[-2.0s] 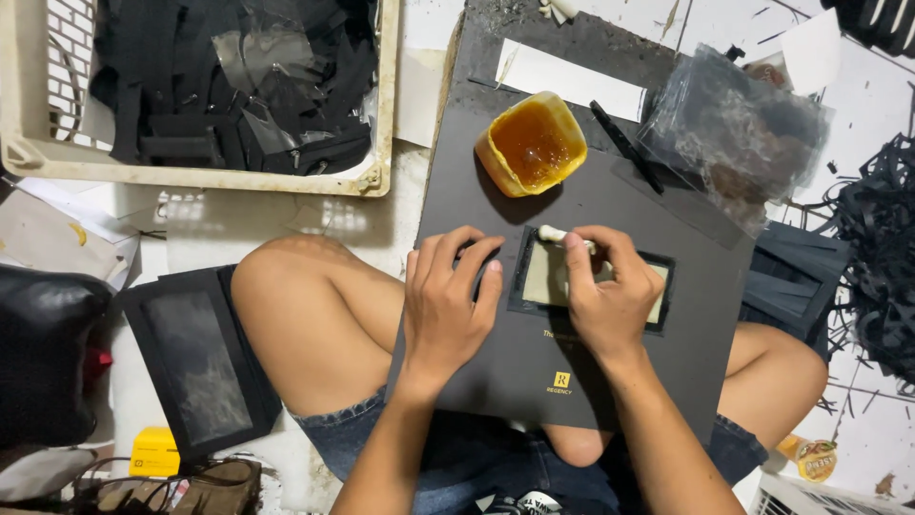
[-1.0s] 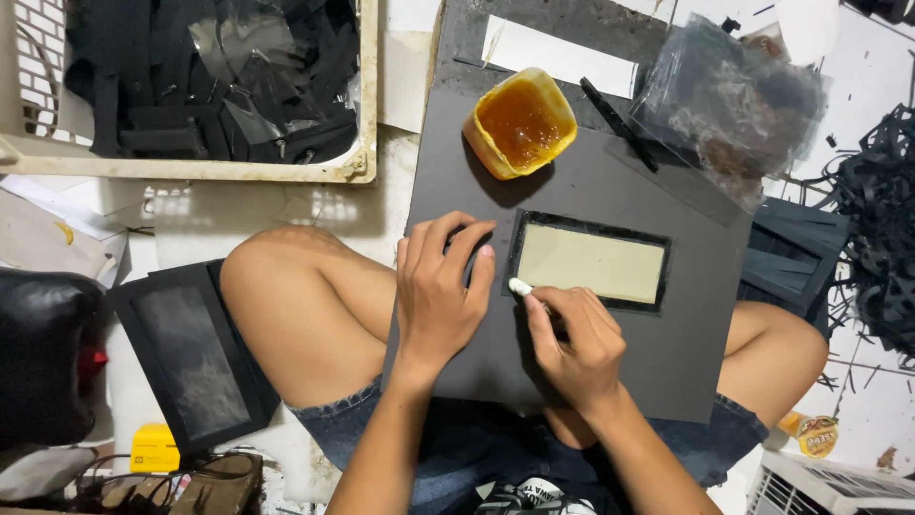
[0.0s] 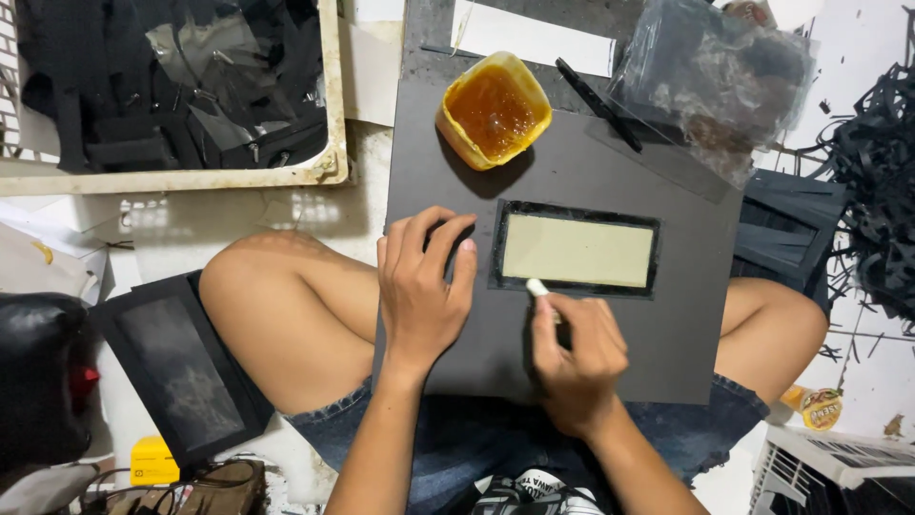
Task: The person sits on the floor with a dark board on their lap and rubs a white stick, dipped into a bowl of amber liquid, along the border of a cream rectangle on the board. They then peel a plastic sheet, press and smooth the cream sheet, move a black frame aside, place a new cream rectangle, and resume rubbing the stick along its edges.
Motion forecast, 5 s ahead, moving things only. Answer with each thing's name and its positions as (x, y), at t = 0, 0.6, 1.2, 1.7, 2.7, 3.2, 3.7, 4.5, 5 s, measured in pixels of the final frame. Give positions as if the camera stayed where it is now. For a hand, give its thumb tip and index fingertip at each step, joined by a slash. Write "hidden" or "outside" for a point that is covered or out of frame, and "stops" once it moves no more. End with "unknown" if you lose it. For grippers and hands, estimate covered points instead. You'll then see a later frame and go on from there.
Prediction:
white glue applicator stick: (539, 292) (513, 206) (565, 206) (686, 314) (688, 312) (690, 312) (704, 309) (566, 158) (565, 162)
left hand: (469, 246)/(472, 218) (468, 237)/(474, 217) (476, 237)/(479, 217) (507, 219)/(508, 204) (502, 213)/(500, 211) (490, 269)/(498, 218) (488, 273)/(500, 235) (494, 273)/(489, 229) (493, 273)/(489, 231)
right hand: (545, 303)/(548, 302) (519, 211)/(523, 214) (581, 208)/(579, 210) (699, 321)/(707, 322) (700, 321)/(705, 319) (704, 319)/(708, 318) (711, 322)/(726, 311) (573, 175)/(575, 165) (559, 187)/(579, 158)

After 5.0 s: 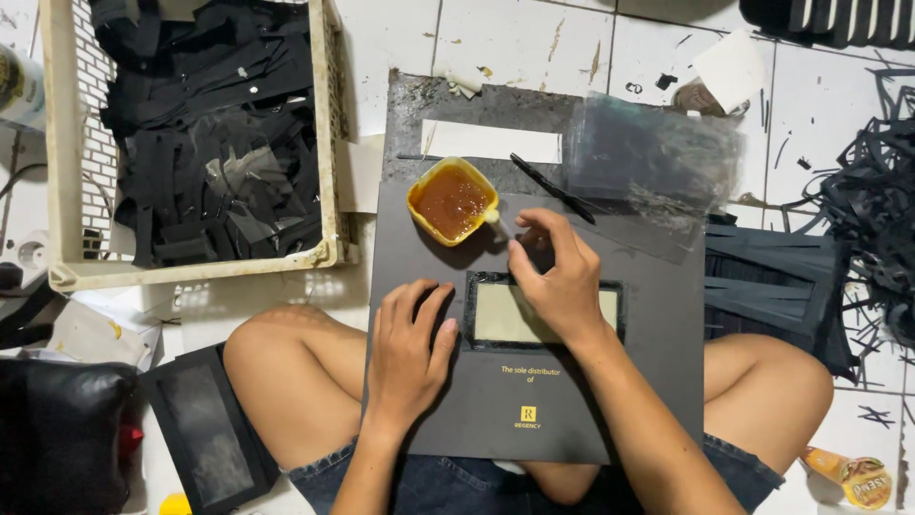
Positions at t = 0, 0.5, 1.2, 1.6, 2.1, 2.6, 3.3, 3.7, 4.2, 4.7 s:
clear plastic sheet: (626, 229) (626, 229) (669, 206) (685, 360) (585, 430) (577, 445) (599, 460) (573, 459) (595, 464) (629, 472)
left hand: (455, 318)/(453, 283) (449, 326)/(446, 292) (445, 355)/(452, 331) (622, 394)/(601, 319) (581, 410)/(576, 347) (532, 416)/(550, 379) (598, 459)/(592, 471) (573, 457)/(566, 495) (592, 467)/(592, 501) (555, 443)/(555, 483)
right hand: (511, 241)/(518, 216) (659, 277)/(669, 264) (743, 250)/(751, 238) (771, 399)/(766, 378) (640, 449)/(632, 425) (655, 420)/(646, 390) (634, 502)/(629, 445) (587, 502)/(592, 452) outside/(609, 444) (701, 469)/(693, 464)

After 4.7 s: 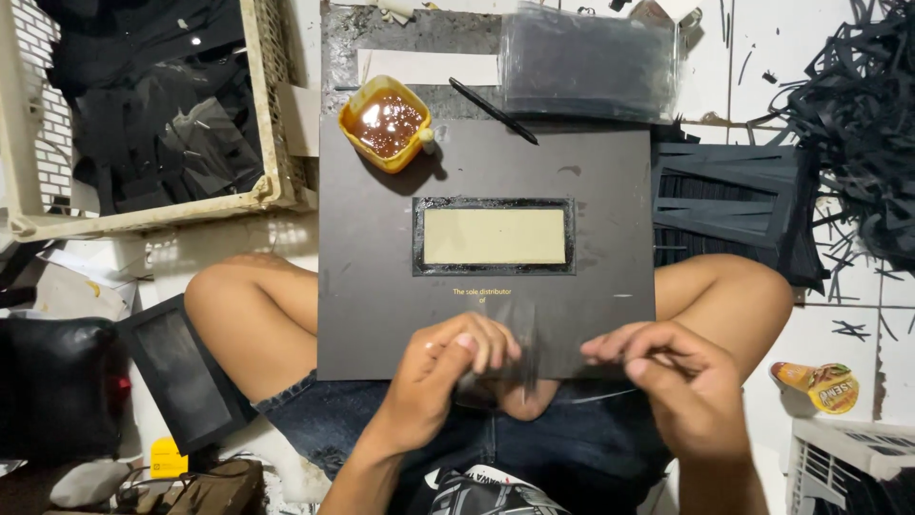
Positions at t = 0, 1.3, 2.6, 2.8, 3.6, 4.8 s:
clear plastic sheet: (572, 383) (626, 241) (581, 335) (581, 335) (393, 317) (504, 265)
clear plastic sheet: (503, 351) (573, 67) hidden hidden hidden hidden
left hand: (471, 336)/(474, 375) (512, 87)/(484, 69) (620, 400)/(593, 347) (577, 362)/(577, 364) (289, 296)/(321, 315) (419, 308)/(419, 307)
right hand: (637, 370)/(628, 365) (762, 268)/(756, 267) (601, 384)/(590, 383) (633, 375)/(618, 379) (798, 132)/(775, 141) (598, 298)/(595, 266)

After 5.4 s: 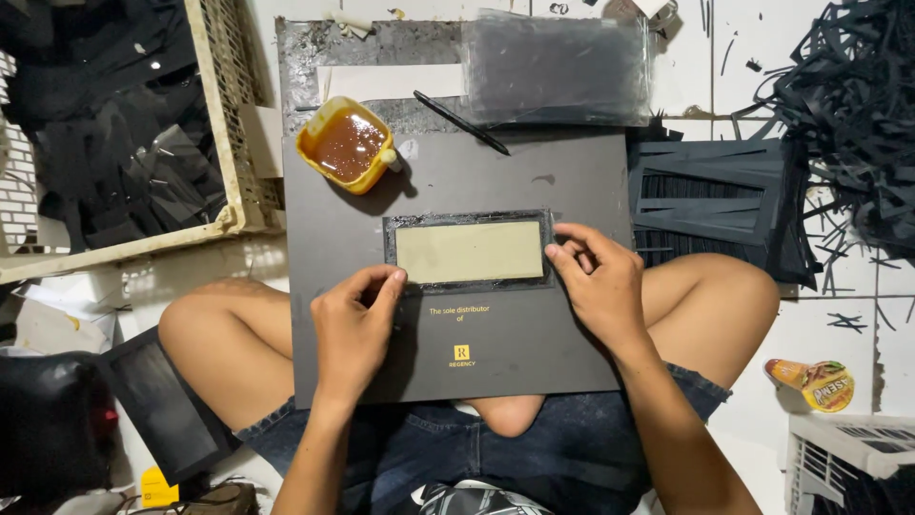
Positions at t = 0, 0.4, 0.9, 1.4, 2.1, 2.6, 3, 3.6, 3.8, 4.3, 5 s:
left hand: (396, 277)/(401, 276) (396, 270)/(398, 265) (396, 270)/(400, 263) (395, 270)/(398, 263) (393, 267)/(377, 243) (395, 267)/(389, 257) stops
right hand: (550, 250)/(554, 229) (541, 247)/(545, 228) (556, 252)/(551, 234) (551, 257)/(542, 244) (540, 265)/(540, 247) stops

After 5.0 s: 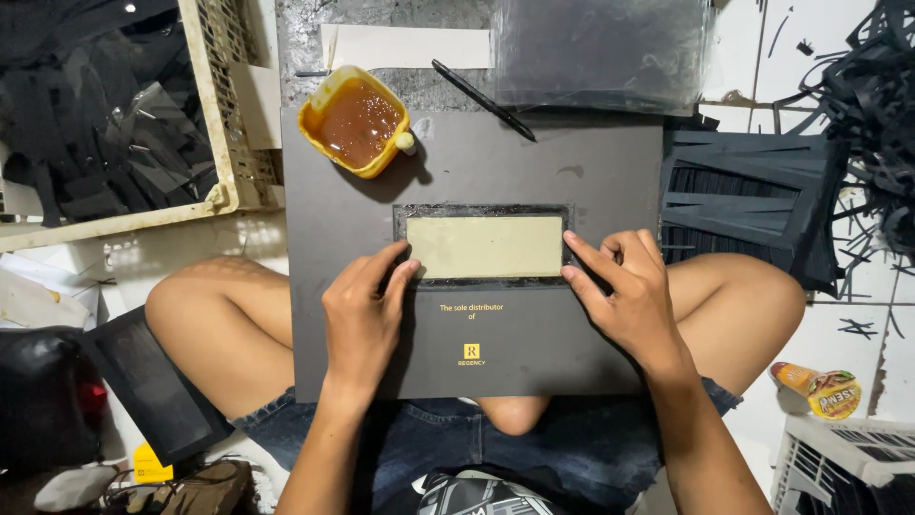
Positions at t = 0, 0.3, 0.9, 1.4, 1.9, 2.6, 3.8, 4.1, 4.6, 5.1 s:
left hand: (417, 263)/(407, 244) (416, 263)/(406, 243) (417, 264)/(407, 242) (414, 264)/(404, 243) (415, 263)/(403, 242) (413, 265)/(398, 242) (402, 278)/(403, 221) (406, 282)/(399, 220) stops
right hand: (563, 263)/(562, 235) (563, 264)/(562, 235) (565, 265)/(561, 229) (576, 260)/(569, 222) (573, 262)/(560, 235) (572, 260)/(561, 235) (484, 308)/(470, 277) (454, 315)/(433, 287) (561, 310)/(548, 288) (560, 310)/(551, 283)

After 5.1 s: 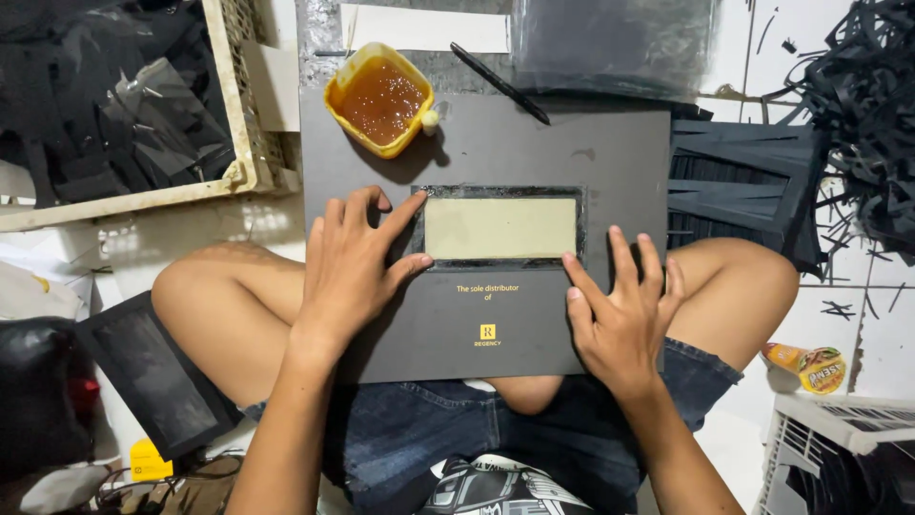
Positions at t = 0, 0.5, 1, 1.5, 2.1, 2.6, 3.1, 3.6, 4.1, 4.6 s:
left hand: (427, 264)/(420, 202) (407, 231)/(418, 192) (408, 229)/(417, 203) (415, 224)/(419, 200) (435, 241)/(419, 197) (436, 240)/(418, 197) (439, 248)/(417, 195) (434, 257)/(418, 192) stops
right hand: (572, 285)/(563, 260) (512, 261)/(503, 233) (460, 228)/(446, 195) (534, 228)/(524, 196) (563, 227)/(554, 194) (574, 226)/(569, 191) (567, 233)/(569, 192) (435, 266)/(441, 206) (516, 253)/(530, 197) (532, 254)/(555, 197)

